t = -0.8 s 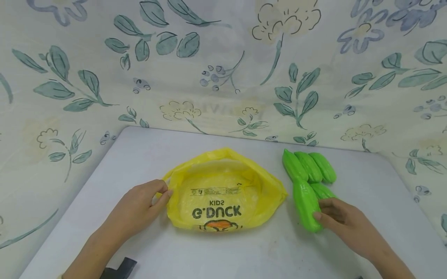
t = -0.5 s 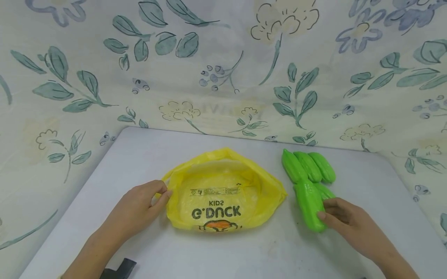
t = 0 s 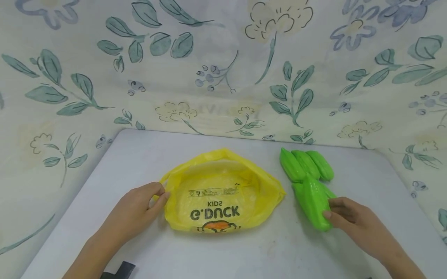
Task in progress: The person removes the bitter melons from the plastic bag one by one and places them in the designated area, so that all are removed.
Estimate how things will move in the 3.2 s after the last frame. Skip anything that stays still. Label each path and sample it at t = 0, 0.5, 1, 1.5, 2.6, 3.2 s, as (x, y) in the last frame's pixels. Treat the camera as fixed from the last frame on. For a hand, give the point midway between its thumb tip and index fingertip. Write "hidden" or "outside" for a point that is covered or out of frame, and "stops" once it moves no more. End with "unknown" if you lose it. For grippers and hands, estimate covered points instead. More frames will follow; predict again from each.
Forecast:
green bitter melon: (317, 205) (325, 205) (333, 204) (341, 201) (348, 195) hidden
right hand: (311, 206) (320, 206) (328, 205) (337, 200) (343, 194) unknown

